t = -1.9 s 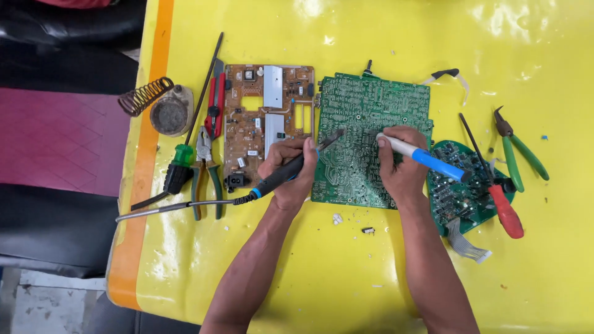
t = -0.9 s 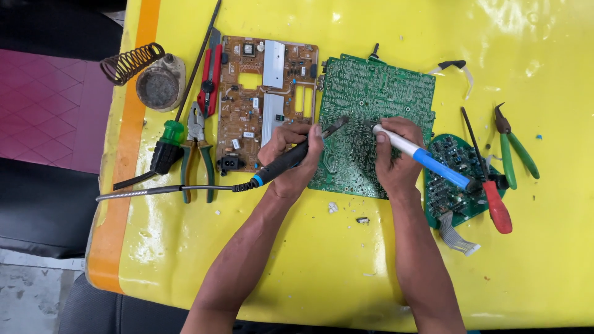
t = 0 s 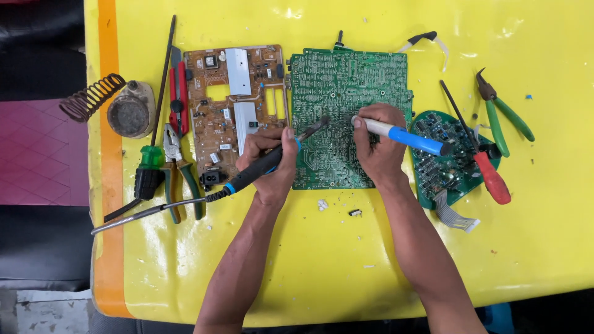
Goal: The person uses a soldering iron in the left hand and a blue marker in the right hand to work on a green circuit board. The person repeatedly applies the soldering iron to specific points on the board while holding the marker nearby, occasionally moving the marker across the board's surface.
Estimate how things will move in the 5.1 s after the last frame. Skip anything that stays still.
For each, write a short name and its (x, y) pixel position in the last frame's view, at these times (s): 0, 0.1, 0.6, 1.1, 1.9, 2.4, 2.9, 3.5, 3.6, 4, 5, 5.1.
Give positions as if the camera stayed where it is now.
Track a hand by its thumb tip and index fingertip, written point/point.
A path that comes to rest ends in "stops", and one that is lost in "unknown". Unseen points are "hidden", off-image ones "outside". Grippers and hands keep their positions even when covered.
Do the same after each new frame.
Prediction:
blue and white marker: (398, 135) (398, 136) (407, 131) (409, 130) (415, 129) (410, 132) (414, 128) (431, 128) (430, 119) (426, 126) (415, 126) (416, 123)
right hand: (358, 120)/(360, 116) (359, 119)/(362, 115) (367, 117)/(368, 118) (371, 117)/(370, 118) (377, 113)/(377, 117) (378, 113)/(377, 113) (379, 112)/(379, 115) (393, 107)/(391, 108) (391, 108)/(389, 112) (389, 108)/(388, 110) (376, 111)/(380, 110) (376, 111)/(376, 112)

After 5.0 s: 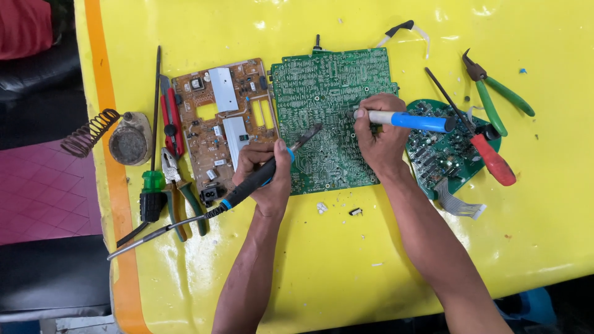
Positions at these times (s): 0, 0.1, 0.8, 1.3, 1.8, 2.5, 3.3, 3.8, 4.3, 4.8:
black and blue soldering iron: (261, 175) (264, 173) (282, 182) (284, 183) (285, 183) (285, 181) (284, 175) (280, 173) (275, 172) (274, 173)
blue and white marker: (401, 120) (401, 117) (396, 126) (396, 121) (392, 124) (389, 123) (387, 125) (396, 120) (400, 121) (404, 114)
left hand: (281, 143)/(275, 163) (285, 141)/(278, 159) (304, 150)/(293, 167) (305, 149)/(292, 168) (305, 149)/(293, 171) (306, 147)/(293, 167) (313, 145)/(294, 157) (310, 145)/(288, 155) (303, 143)/(282, 153) (304, 143)/(282, 154)
right hand: (359, 110)/(364, 109) (359, 110)/(361, 111) (355, 113)/(355, 113) (352, 113)/(352, 113) (349, 114)/(349, 112) (346, 113)/(346, 108) (353, 108)/(354, 101) (363, 106)/(365, 102) (372, 102)/(374, 98) (372, 99)/(371, 99)

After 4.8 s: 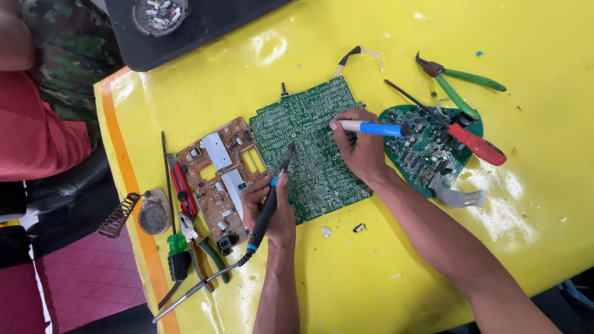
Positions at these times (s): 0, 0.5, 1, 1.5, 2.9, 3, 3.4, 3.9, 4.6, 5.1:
black and blue soldering iron: (267, 210) (268, 208) (267, 207) (268, 208) (271, 209) (269, 207) (266, 210) (264, 214) (259, 216) (255, 217)
blue and white marker: (366, 127) (362, 130) (355, 135) (362, 130) (350, 142) (352, 141) (354, 141) (348, 144) stops
left hand: (287, 176)/(270, 191) (288, 176)/(271, 190) (289, 175)/(271, 190) (287, 176)/(269, 191) (291, 177)/(275, 192) (289, 176)/(273, 189) (291, 177)/(273, 192) (281, 179)/(269, 196) (275, 180)/(264, 198) (271, 181)/(261, 199)
right hand: (332, 123)/(333, 122) (329, 126)/(332, 123) (322, 131)/(325, 130) (326, 130)/(329, 128) (315, 141)/(317, 135) (316, 140)/(317, 135) (317, 142)/(318, 137) (317, 139)/(319, 133) (312, 148)/(312, 144) (314, 150)/(314, 144)

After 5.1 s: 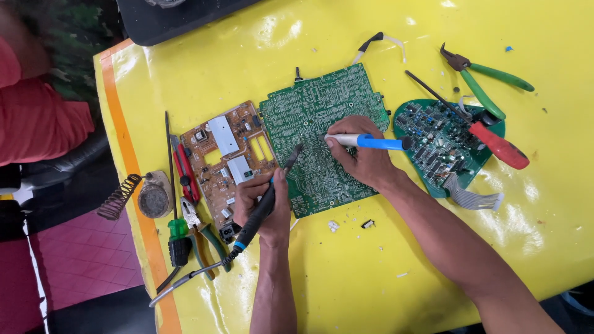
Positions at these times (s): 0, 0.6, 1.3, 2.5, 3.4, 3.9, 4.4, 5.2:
black and blue soldering iron: (263, 208) (274, 206) (275, 196) (281, 199) stops
left hand: (281, 171)/(270, 189) (284, 169)/(278, 192) (286, 165)/(270, 183) (294, 167)/(279, 187) (293, 166)/(280, 186) (296, 166)/(281, 186) stops
right hand: (329, 141)/(329, 135) (326, 141)/(327, 134) (337, 139)/(334, 125) (336, 134)/(334, 123) (338, 131)/(337, 123) (340, 130)/(337, 120) (341, 127)/(339, 116) (346, 123)/(344, 114)

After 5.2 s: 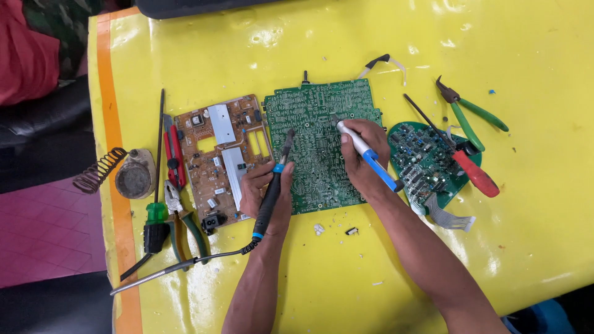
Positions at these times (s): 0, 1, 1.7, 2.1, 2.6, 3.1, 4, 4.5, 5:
blue and white marker: (369, 156) (385, 148) (383, 145) (384, 144) (383, 150) (378, 150) (381, 158) stops
right hand: (347, 133)/(346, 124) (362, 125)/(357, 119) (358, 128)/(353, 124) (359, 127)/(354, 125) (357, 130)/(351, 126) (349, 135)/(344, 131) stops

